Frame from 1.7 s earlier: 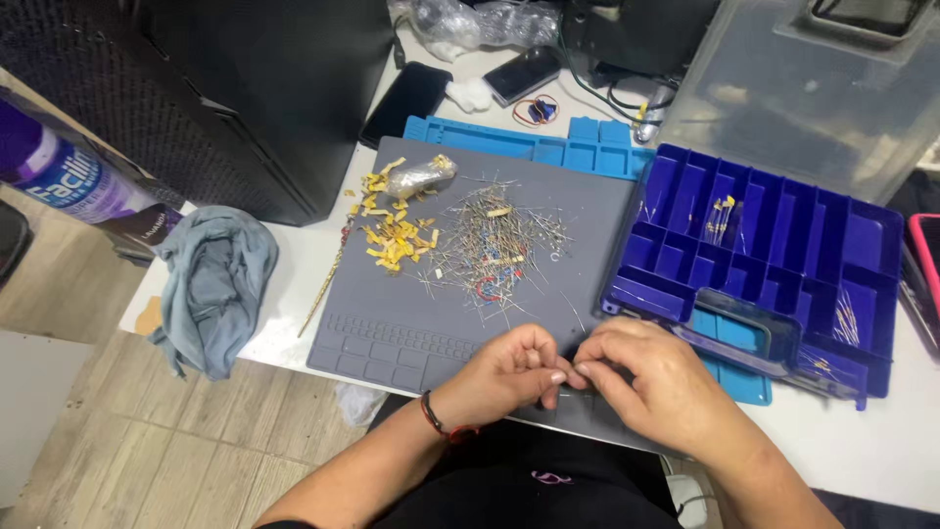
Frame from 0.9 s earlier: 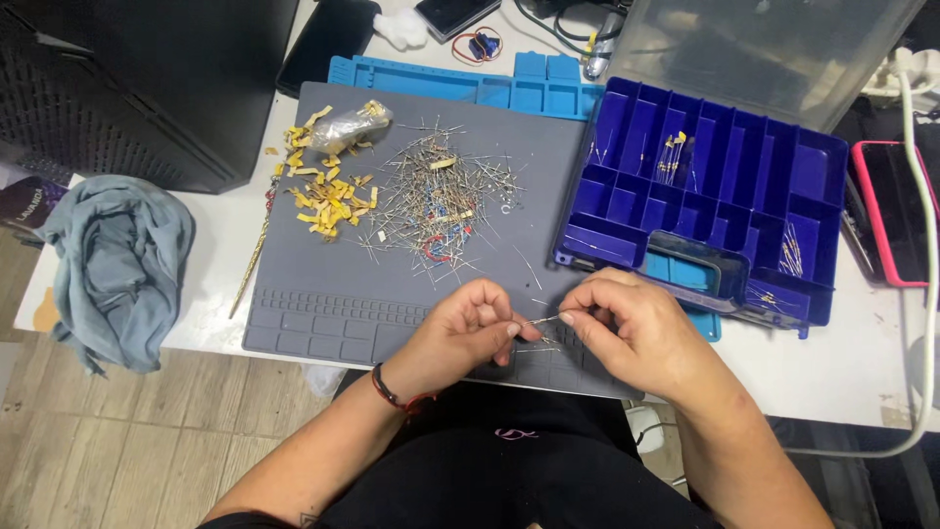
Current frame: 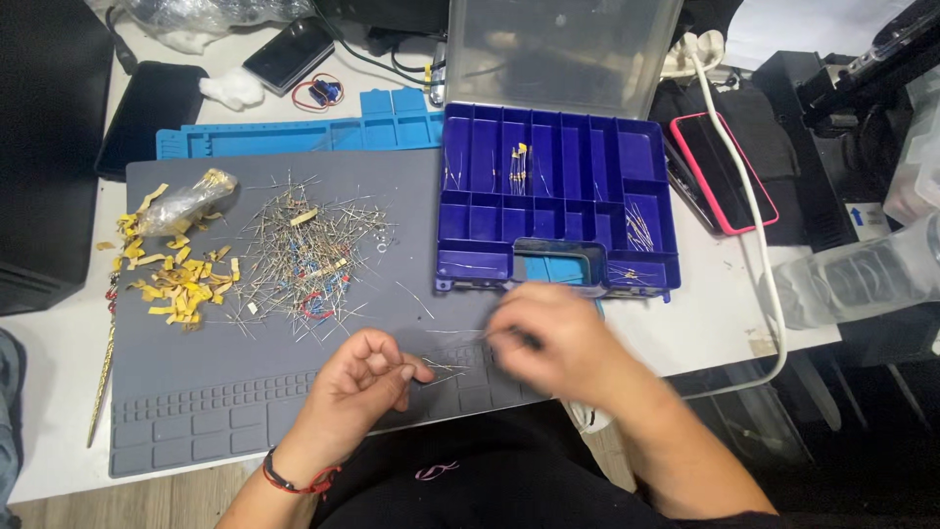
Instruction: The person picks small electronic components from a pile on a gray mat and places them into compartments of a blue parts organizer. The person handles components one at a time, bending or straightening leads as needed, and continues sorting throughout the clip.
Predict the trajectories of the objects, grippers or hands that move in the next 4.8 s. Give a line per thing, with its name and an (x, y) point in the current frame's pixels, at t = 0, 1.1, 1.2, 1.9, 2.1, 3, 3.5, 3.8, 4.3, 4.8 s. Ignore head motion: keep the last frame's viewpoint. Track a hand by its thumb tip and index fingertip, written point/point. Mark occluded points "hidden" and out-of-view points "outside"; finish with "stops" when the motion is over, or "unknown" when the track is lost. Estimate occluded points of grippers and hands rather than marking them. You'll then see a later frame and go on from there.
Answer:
small tan resistor: (470, 341) (649, 213) (649, 211) (642, 222) (643, 222) (633, 274) hidden hidden hidden hidden
left hand: (408, 373)/(395, 367) (407, 373)/(394, 370) (406, 374)/(395, 371) (407, 375)/(396, 371) (408, 376)/(394, 373) (405, 373)/(396, 368) (408, 369)/(398, 359) (408, 363)/(401, 351) (415, 363)/(409, 333) (404, 360)/(402, 329)
right hand: (493, 334)/(491, 337) (672, 226)/(671, 229) (673, 224)/(675, 225) (658, 223)/(661, 215) (664, 224)/(661, 210) (666, 276)/(656, 245) (655, 273)/(652, 246) (492, 347)/(482, 322) (413, 354)/(410, 353) (468, 308)/(467, 306)

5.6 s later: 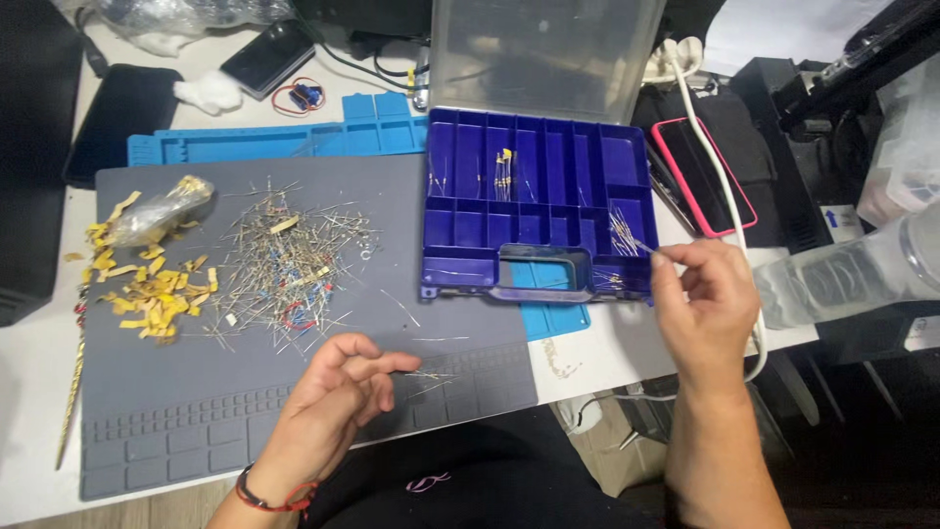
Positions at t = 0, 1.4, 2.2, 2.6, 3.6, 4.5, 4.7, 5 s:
small tan resistor: hidden hidden (362, 391) (372, 382) (669, 263) (648, 274) hidden hidden
left hand: (367, 381)/(374, 359) (374, 366)/(378, 349) (345, 371)/(325, 342) (353, 371)/(340, 346) (428, 392)/(431, 376) (420, 385)/(428, 378) (417, 383)/(429, 375) (412, 367)/(411, 365)
right hand: (662, 254)/(665, 255) (647, 279)/(647, 267) (383, 407)/(382, 403) (400, 385)/(399, 385) (685, 273)/(696, 270) (674, 284)/(680, 281) (673, 281)/(674, 270) (620, 280)/(621, 270)

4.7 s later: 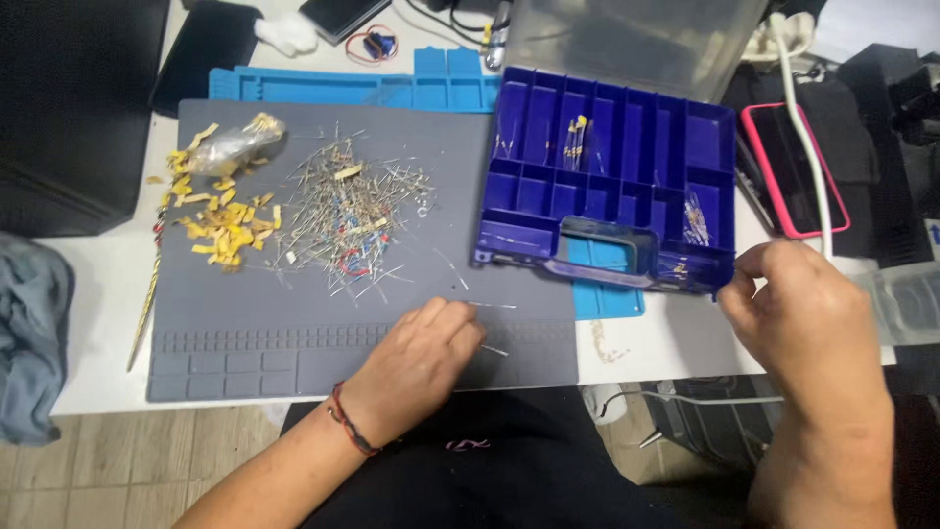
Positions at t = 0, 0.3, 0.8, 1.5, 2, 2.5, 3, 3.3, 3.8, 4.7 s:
small bunch of resistors: (476, 333) (475, 329) (465, 302) (460, 304) (459, 300) (457, 306) (462, 306) (464, 309) (460, 307) (460, 319)
thin wire-lead resistor: (492, 306) (492, 306) (492, 306) (480, 306) (473, 297) (671, 271) (681, 266) hidden hidden hidden
left hand: (461, 347)/(473, 341) (459, 330)/(459, 328) (446, 312)/(454, 305) (439, 316)/(448, 299) (436, 315)/(447, 299) (438, 319)/(444, 302) (442, 321)/(442, 297) (443, 317)/(447, 296) (439, 316)/(445, 296) (448, 322)/(450, 305)
right hand: (749, 280)/(751, 268) (688, 271)/(691, 261) (529, 312)/(520, 302) (506, 308)/(514, 308) (539, 313)/(511, 307) (691, 291)/(690, 269) (710, 266)/(708, 251) (703, 272)/(704, 254) (699, 263)/(705, 241) (479, 322)/(473, 321)

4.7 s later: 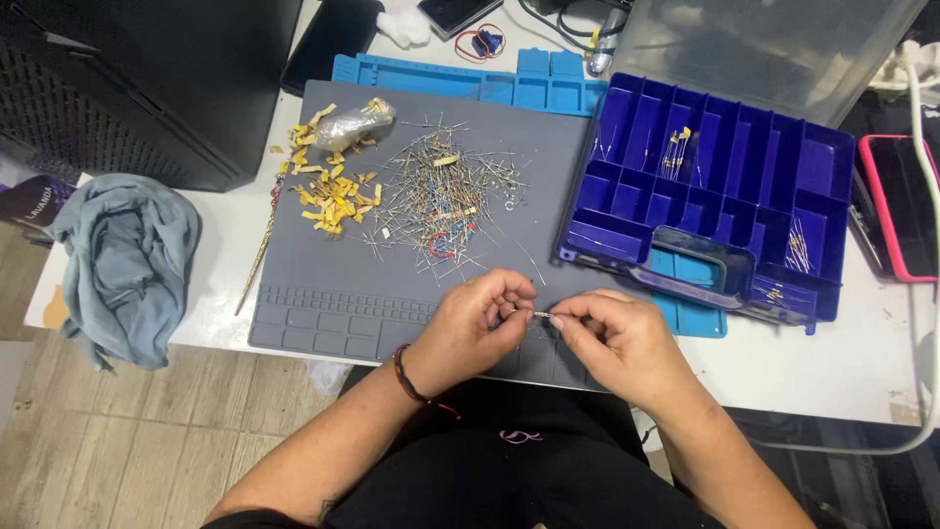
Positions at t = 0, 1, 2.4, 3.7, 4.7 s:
small bunch of resistors: (540, 314) (540, 318) (548, 324) (563, 315) (557, 317)
left hand: (526, 316)/(532, 299) (515, 323)/(526, 309) (538, 333)/(536, 323) (548, 311)/(550, 287) (544, 310)/(541, 316)
right hand: (560, 320)/(553, 318) (552, 325)/(552, 325) (563, 323)/(565, 316) (569, 326)/(571, 317) (569, 323)/(574, 329)

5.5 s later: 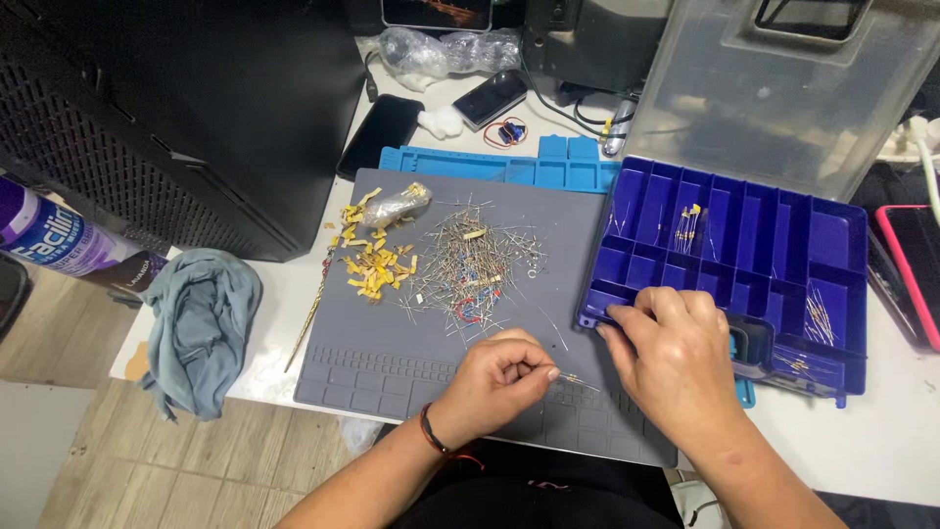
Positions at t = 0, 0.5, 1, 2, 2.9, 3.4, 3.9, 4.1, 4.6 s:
thin wire-lead resistor: hidden hidden hidden (846, 362) (807, 364) (804, 362) hidden hidden hidden
right hand: (602, 329)/(613, 313) (603, 331)/(625, 322) (615, 335)/(630, 316) (907, 368)/(895, 357) (843, 373)/(837, 356) (840, 371)/(831, 357) (731, 392)/(735, 382) (611, 402)/(612, 370) (598, 399)/(595, 401)

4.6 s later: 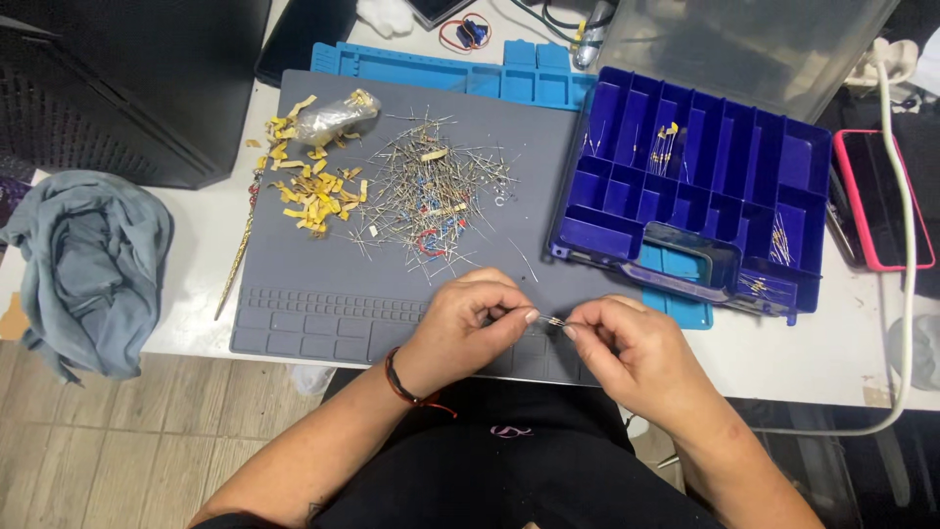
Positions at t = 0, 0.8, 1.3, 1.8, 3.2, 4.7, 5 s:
small bunch of resistors: (554, 320) (602, 240) (592, 235) stops
red LED with wire leads: hidden hidden hidden hidden (462, 221) (544, 297) (542, 299)
left hand: (532, 315)/(531, 317) (503, 252)/(507, 267) (532, 252)/(511, 261) (592, 241)/(577, 255) (389, 209)/(384, 212) (519, 298)/(517, 296) (523, 300)/(522, 298)
right hand: (573, 329)/(569, 332) (624, 247)/(622, 242) (647, 278)/(647, 272) (643, 303)/(646, 298) (626, 297)/(631, 296) (564, 300)/(561, 295) (552, 299)/(549, 296)

